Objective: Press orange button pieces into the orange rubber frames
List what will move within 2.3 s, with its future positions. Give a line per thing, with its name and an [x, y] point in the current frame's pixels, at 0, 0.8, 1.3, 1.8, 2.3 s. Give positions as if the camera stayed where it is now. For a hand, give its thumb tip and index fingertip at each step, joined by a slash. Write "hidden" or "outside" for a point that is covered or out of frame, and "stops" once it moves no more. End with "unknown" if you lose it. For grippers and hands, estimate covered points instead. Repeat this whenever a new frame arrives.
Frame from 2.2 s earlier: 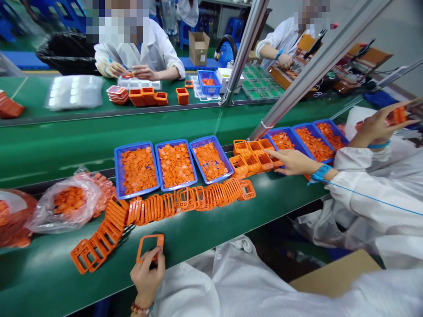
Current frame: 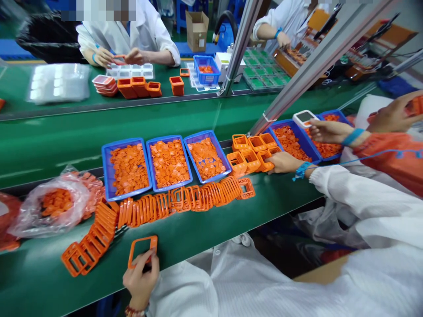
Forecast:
stack of orange rubber frames: [266, 160] [266, 160] [265, 162] [272, 169] [293, 174]
right hand: [270, 170]/[269, 166] [269, 166]/[271, 168] [270, 168]/[272, 170] [277, 176]/[279, 177] [285, 189]/[285, 177]

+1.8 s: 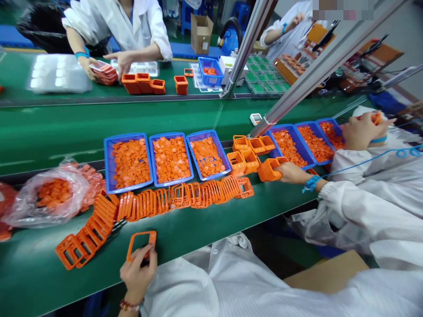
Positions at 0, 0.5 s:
stack of orange rubber frames: [270, 170] [290, 174]
right hand: [274, 177]/[275, 178] [282, 189]/[282, 178]

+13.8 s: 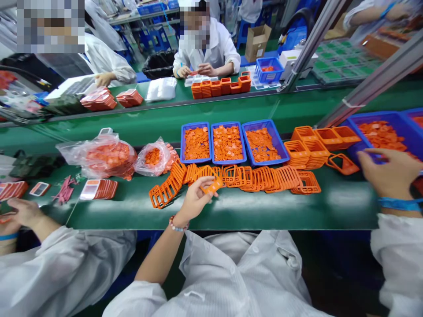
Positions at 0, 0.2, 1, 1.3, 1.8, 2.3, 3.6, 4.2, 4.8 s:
orange rubber frame with button slots: [211, 184] [216, 164] [238, 126] [238, 128] [241, 129] [240, 142] [238, 145] [231, 143] [231, 143]
small orange button piece: hidden hidden [239, 140] [238, 143] [241, 144] [255, 144] [254, 147] [247, 146] [247, 146]
left hand: [215, 191]/[214, 179] [222, 177]/[224, 163] [224, 141]/[222, 122] [222, 144]/[223, 123] [223, 147]/[224, 125] [250, 162]/[244, 156] [250, 163]/[245, 156] [246, 163]/[246, 137] [244, 163]/[245, 136]
right hand: [358, 156]/[364, 151] [341, 138]/[341, 135] [259, 124]/[239, 150] [258, 130]/[240, 155] [260, 134]/[240, 157] [270, 112]/[256, 151] [264, 120]/[251, 154] [260, 122]/[249, 157] [262, 124]/[252, 158]

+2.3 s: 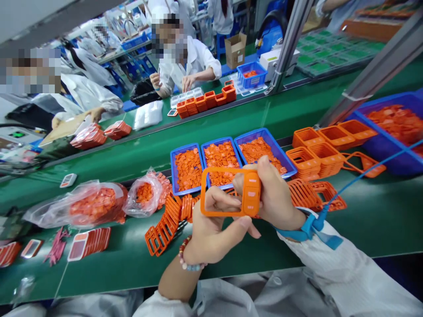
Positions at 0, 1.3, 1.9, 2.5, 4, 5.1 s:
orange rubber frame with button slots: [230, 192] [229, 196] [215, 204] [215, 205] [209, 184] [174, 174]
small orange button piece: [251, 194] [250, 195] [239, 206] [239, 208] [220, 175] hidden
left hand: [250, 220]/[238, 212] [250, 219]/[240, 210] [242, 238]/[235, 190] [239, 238]/[233, 193] [217, 182]/[223, 174] [186, 179]/[187, 167]
right hand: [261, 152]/[254, 197] [255, 160]/[249, 201] [249, 174]/[246, 215] [252, 180]/[250, 218] [215, 183]/[224, 179] unknown

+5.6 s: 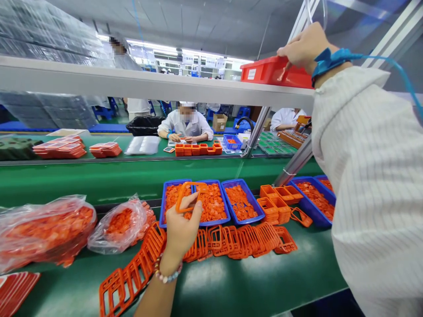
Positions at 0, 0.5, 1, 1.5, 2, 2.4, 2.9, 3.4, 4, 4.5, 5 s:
orange rubber frame with button slots: [190, 196] [178, 189] [190, 189] [195, 189] [199, 189] [211, 190] [207, 193] [200, 189] [202, 189] [200, 189] [216, 199]
small orange button piece: hidden hidden hidden [217, 202] [217, 198] [216, 195] [214, 196] [210, 192] [210, 191] [209, 191] [217, 209]
left hand: [199, 202]/[200, 194] [190, 196]/[191, 187] [198, 197]/[201, 189] [203, 198]/[204, 190] [206, 192]/[205, 190] [216, 197]/[214, 194] [214, 197]/[213, 196] [209, 193]/[207, 195] [210, 194]/[208, 195] [208, 193]/[206, 195] [217, 194]/[218, 209]
right hand: [278, 49]/[290, 67] [216, 182]/[213, 181] [219, 204]/[218, 206] [218, 203]/[218, 206] [215, 198]/[217, 200] [216, 195]/[217, 198] [213, 196]/[216, 203] [219, 234]/[217, 236] [213, 232]/[213, 237] [228, 203]/[222, 196] [221, 202]/[225, 221]

